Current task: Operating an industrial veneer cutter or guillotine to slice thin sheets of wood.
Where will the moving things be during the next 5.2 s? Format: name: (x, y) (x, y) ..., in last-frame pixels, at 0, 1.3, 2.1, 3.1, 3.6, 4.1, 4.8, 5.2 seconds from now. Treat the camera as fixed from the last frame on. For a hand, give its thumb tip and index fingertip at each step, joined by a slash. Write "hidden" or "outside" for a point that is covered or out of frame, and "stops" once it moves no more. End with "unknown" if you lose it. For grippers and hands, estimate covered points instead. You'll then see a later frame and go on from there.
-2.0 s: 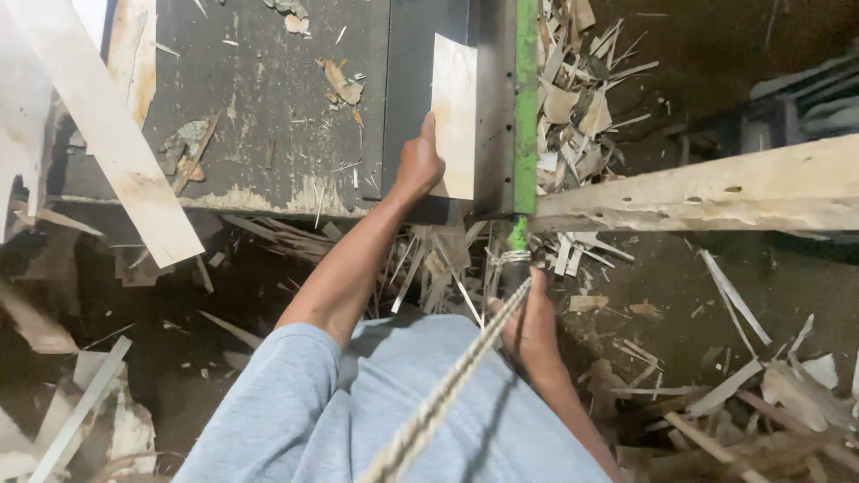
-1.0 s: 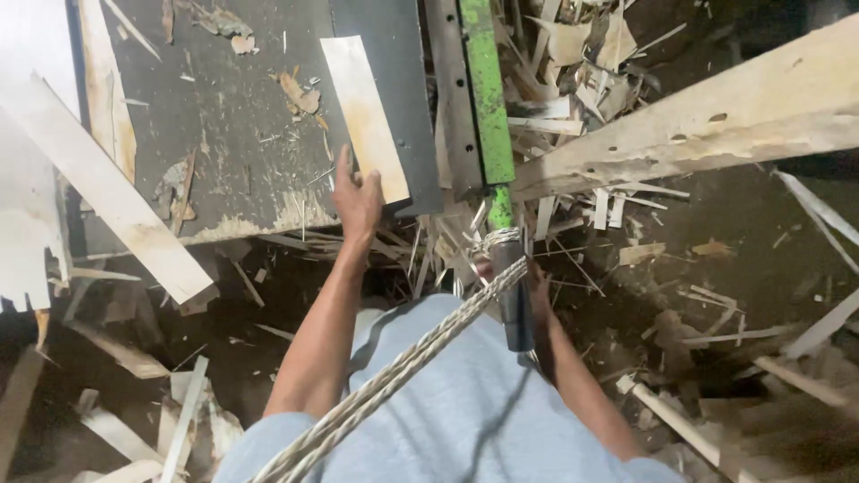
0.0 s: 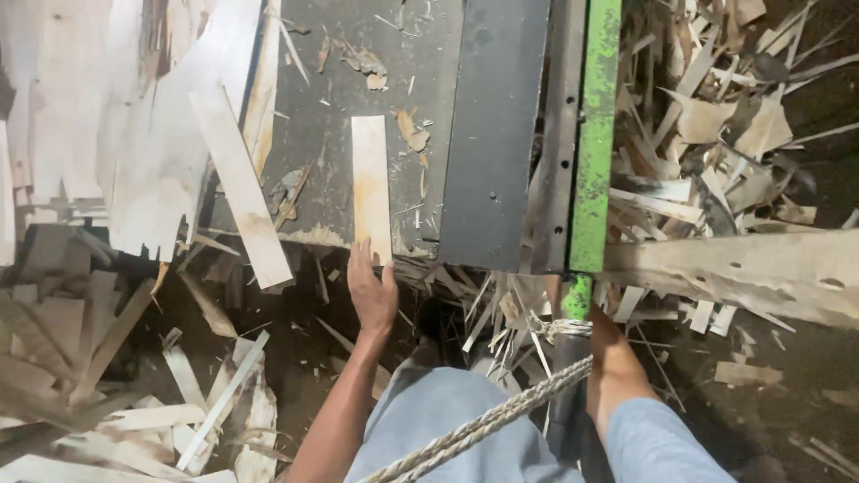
green cutter blade lever with black handle: (592, 168) (592, 168) (547, 223) (519, 234) (503, 251) (494, 252) (461, 322) (461, 322)
short veneer strip with orange stain: (370, 189) (323, 241) stops
wide pale veneer piece: hidden (515, 158) (513, 176) (515, 172) (507, 166) (503, 162) (488, 244) (474, 274)
left hand: (391, 263)/(364, 237) (478, 233)/(477, 240) (495, 213)/(484, 213) (497, 209)/(493, 206) (499, 209)/(487, 207) (494, 204)/(486, 203) (466, 289)/(463, 283) (451, 321)/(458, 315)
right hand: (554, 238)/(563, 240) (567, 270)/(592, 254) (510, 397)/(564, 345) (509, 381)/(545, 343) (513, 380)/(547, 338) (506, 363)/(540, 326) (553, 343)/(531, 319) (484, 327)/(489, 307)

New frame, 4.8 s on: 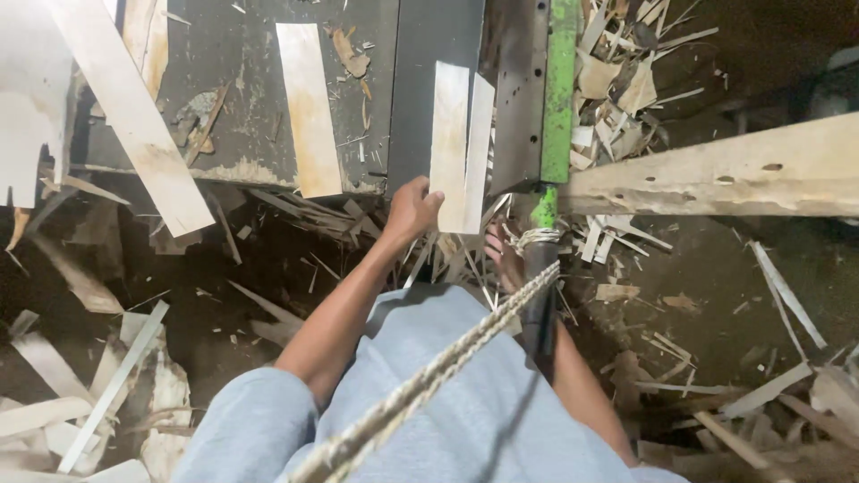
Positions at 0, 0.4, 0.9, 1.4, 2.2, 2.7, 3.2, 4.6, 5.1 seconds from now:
short veneer strip with orange stain: (309, 111) (309, 111) (309, 111) (309, 111) (334, 171) (295, 193) (278, 243) hidden hidden
wide pale veneer piece: (459, 148) (446, 178) (338, 162) (305, 110) (346, 166) (321, 176) (339, 208) hidden hidden
narrow pale veneer strip: hidden (468, 179) (490, 195) (380, 110) (362, 170) (339, 165) (351, 191) hidden hidden
long pale veneer strip: (132, 114) (132, 114) (132, 114) (132, 114) (138, 121) (295, 218) (287, 265) hidden hidden
large veneer sheet with oval hole: (34, 81) (34, 81) (34, 81) (34, 81) (34, 81) (34, 81) (34, 81) (34, 81) outside
left hand: (439, 194)/(432, 193) (428, 224)/(430, 221) (401, 212)/(394, 206) (326, 153)/(323, 149) (230, 202)/(173, 202) (333, 268)/(336, 251) (315, 263)/(332, 248) outside outside
right hand: (524, 236)/(498, 222) (457, 233)/(458, 216) (471, 226)/(468, 219) (378, 167)/(387, 147) (356, 209)/(355, 203) (338, 220)/(339, 209) (357, 257)/(357, 239) (106, 208)/(117, 182) (42, 142)/(59, 149)

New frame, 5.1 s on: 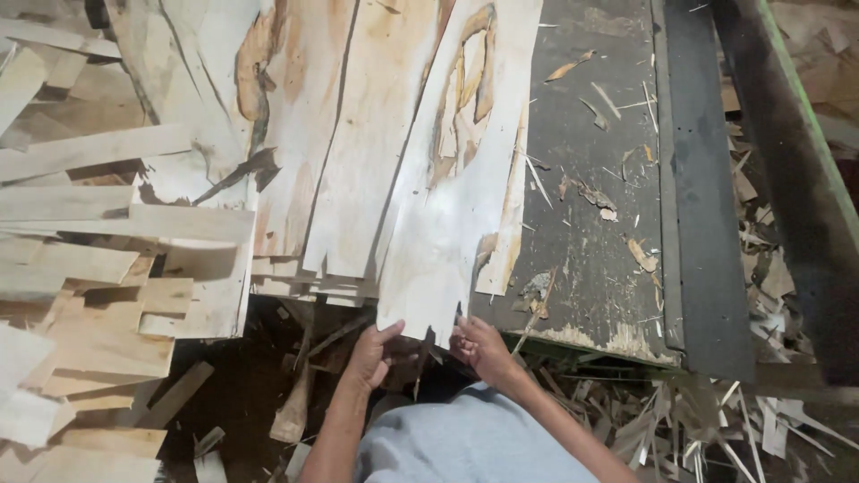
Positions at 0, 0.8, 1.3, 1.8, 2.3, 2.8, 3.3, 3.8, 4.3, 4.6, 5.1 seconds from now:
large veneer sheet with oval hole: (456, 148) (468, 142) (500, 157) (484, 216) (444, 198) (409, 180) (429, 137) (442, 121) (446, 111) (436, 118) (431, 112)
short rough bark piece: hidden hidden hidden (438, 287) (399, 237) (313, 266) stops
left hand: (397, 319)/(401, 323) (423, 301)/(428, 304) (457, 356)/(463, 346) (445, 315)/(450, 315) (405, 270)/(407, 255) (386, 222)/(352, 203) (393, 209)/(361, 193) (391, 215)/(359, 199) (393, 209)/(362, 196) (398, 156)/(382, 141) (401, 159)/(395, 144)
right hand: (461, 319)/(453, 323) (473, 292)/(473, 285) (489, 340)/(491, 285) (454, 378)/(458, 340) (445, 343)/(452, 310) (447, 290)/(449, 270) (418, 172)/(433, 147) (413, 144)/(414, 136) (430, 145)/(436, 125) (435, 117)/(442, 120) (430, 93)/(436, 88)

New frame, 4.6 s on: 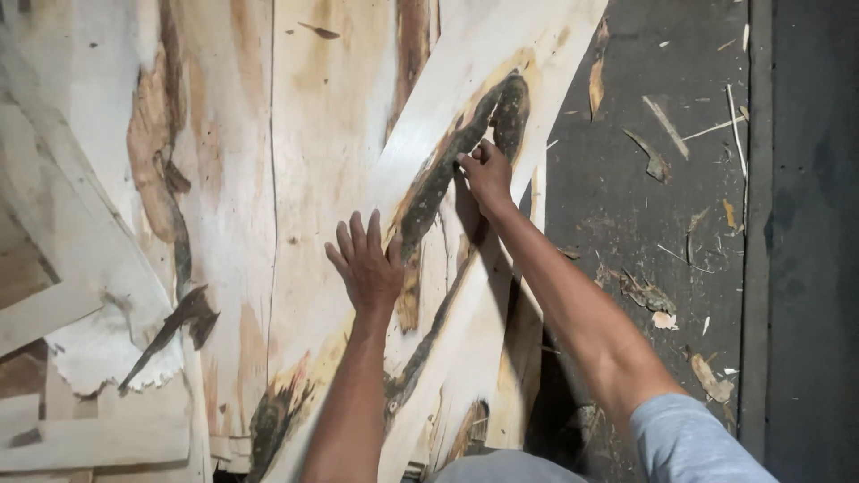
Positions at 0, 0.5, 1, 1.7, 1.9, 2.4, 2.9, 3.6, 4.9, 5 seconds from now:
large veneer sheet with oval hole: (432, 268) (436, 256) (436, 261) (437, 258) (436, 257) (438, 257) (437, 255) (430, 259) (381, 306) (366, 323)
long curved bark strip: (510, 123) (512, 107) (509, 117) (464, 258) (474, 252) (471, 235) (465, 240) (469, 278) hidden hidden
dark pointed bark strip: (440, 174) (440, 174) (440, 174) (440, 174) (440, 174) (442, 144) (423, 138) (439, 204) hidden hidden
left hand: (396, 238)/(374, 214) (401, 240)/(394, 214) (397, 237)/(391, 213) (405, 241)/(386, 218) (409, 238)/(391, 215) (409, 236)/(395, 215) (396, 238)/(391, 213) (392, 238)/(387, 213) (254, 454)/(225, 446) (250, 481)/(242, 481)
right hand: (459, 156)/(470, 156) (449, 130)/(458, 121) (483, 128)/(489, 121) (439, 220)/(436, 229) (462, 210)/(455, 197) (455, 124)/(464, 118) (422, 161)/(424, 150) (464, 267)/(467, 246) (474, 473)/(473, 433) outside/(417, 466)

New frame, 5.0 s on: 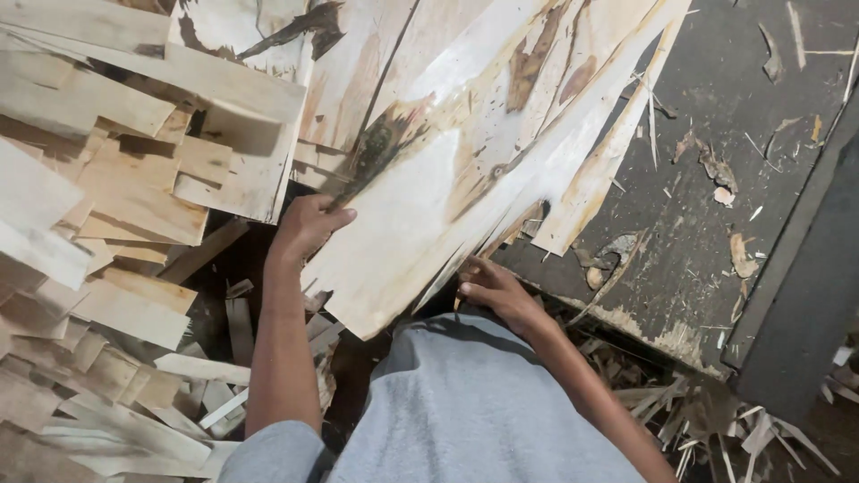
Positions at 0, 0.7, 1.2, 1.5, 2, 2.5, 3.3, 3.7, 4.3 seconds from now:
large veneer sheet with oval hole: (483, 121) (587, 184) (643, 244) (668, 262) (648, 296) (640, 295) (641, 304) (657, 311) (686, 323)
short rough bark piece: (372, 154) (480, 232) (546, 313) (559, 347) (562, 359) (482, 348) hidden hidden hidden
left hand: (351, 214)/(335, 219) (474, 262)/(479, 268) (552, 302)/(539, 298) (566, 319)/(569, 317) (568, 367)/(551, 366) (546, 318)/(544, 297) (570, 315)/(560, 315) (599, 277)/(589, 261) (621, 271)/(609, 256)
right hand: (469, 282)/(470, 260) (560, 311)/(579, 284) (636, 365)/(653, 339) (654, 390)/(671, 364) (649, 393)/(670, 368) (639, 403)/(659, 379) (652, 430)/(643, 414) (672, 421)/(669, 410) (708, 443)/(711, 431)

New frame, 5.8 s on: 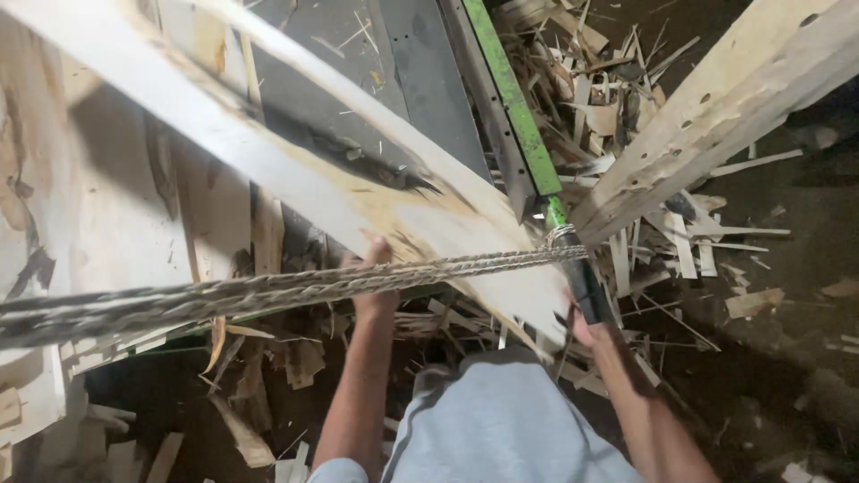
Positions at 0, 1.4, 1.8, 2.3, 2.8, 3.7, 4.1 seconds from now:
green cutter blade lever with black handle: (517, 114) (502, 132) (511, 137) (502, 133) (480, 147) (482, 117) (482, 117)
large veneer sheet with oval hole: (342, 174) (299, 201) (295, 206) (292, 204) (290, 205) (288, 294) (295, 328)
left hand: (380, 242)/(381, 242) (352, 219)/(364, 210) (334, 216)/(343, 224) (345, 219)/(348, 229) (345, 229)/(348, 241) (343, 335)/(334, 330) (325, 373)/(317, 366)
right hand: (572, 287)/(566, 274) (543, 289)/(561, 267) (559, 297)/(571, 266) (567, 296)/(573, 262) (530, 305)/(542, 305) (515, 264)/(515, 249) (497, 334)/(496, 338)

